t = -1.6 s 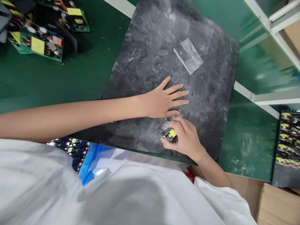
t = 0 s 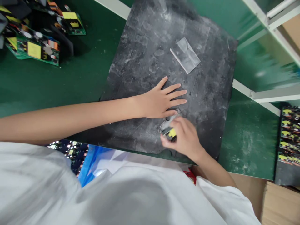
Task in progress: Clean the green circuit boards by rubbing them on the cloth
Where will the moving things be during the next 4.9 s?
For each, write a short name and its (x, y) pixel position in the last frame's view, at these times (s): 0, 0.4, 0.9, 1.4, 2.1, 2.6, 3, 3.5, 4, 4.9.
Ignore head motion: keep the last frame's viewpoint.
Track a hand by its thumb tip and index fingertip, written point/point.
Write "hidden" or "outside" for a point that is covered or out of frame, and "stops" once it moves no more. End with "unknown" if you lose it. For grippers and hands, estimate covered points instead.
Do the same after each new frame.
green circuit board with yellow transformer: (170, 134) (163, 143) (172, 131) stops

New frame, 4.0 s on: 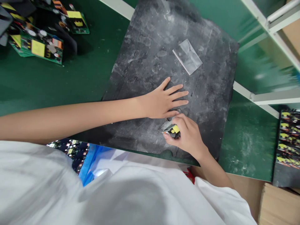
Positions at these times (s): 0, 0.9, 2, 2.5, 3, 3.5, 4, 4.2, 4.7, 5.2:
green circuit board with yellow transformer: (173, 131) (173, 131) (172, 132) (161, 146) (162, 143) stops
right hand: (166, 132)/(171, 126) (165, 133)/(170, 127) (163, 135)/(167, 130) (159, 142)/(162, 138) (158, 143)/(161, 139) stops

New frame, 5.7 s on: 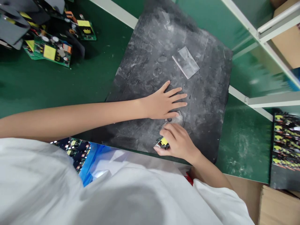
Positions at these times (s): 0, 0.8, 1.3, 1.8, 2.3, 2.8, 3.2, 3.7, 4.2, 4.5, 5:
green circuit board with yellow transformer: (163, 142) (163, 141) (166, 138) (171, 132) (169, 135) (168, 134) (168, 134) (169, 133) (167, 136) stops
right hand: (157, 144)/(160, 138) (160, 139)/(163, 134) (161, 137)/(164, 133) (164, 133)/(168, 129) (163, 135)/(166, 131) (163, 135)/(167, 131) (162, 135)/(167, 130) (163, 135)/(166, 130) (162, 137)/(165, 132) stops

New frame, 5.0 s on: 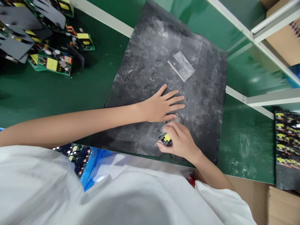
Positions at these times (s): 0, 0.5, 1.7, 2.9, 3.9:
green circuit board with yellow transformer: (165, 139) (165, 139) (166, 138) (176, 131) (176, 130)
right hand: (159, 140)/(163, 135) (160, 140)/(163, 134) (159, 140)/(163, 133) (167, 134)/(170, 130) (168, 132)/(171, 128)

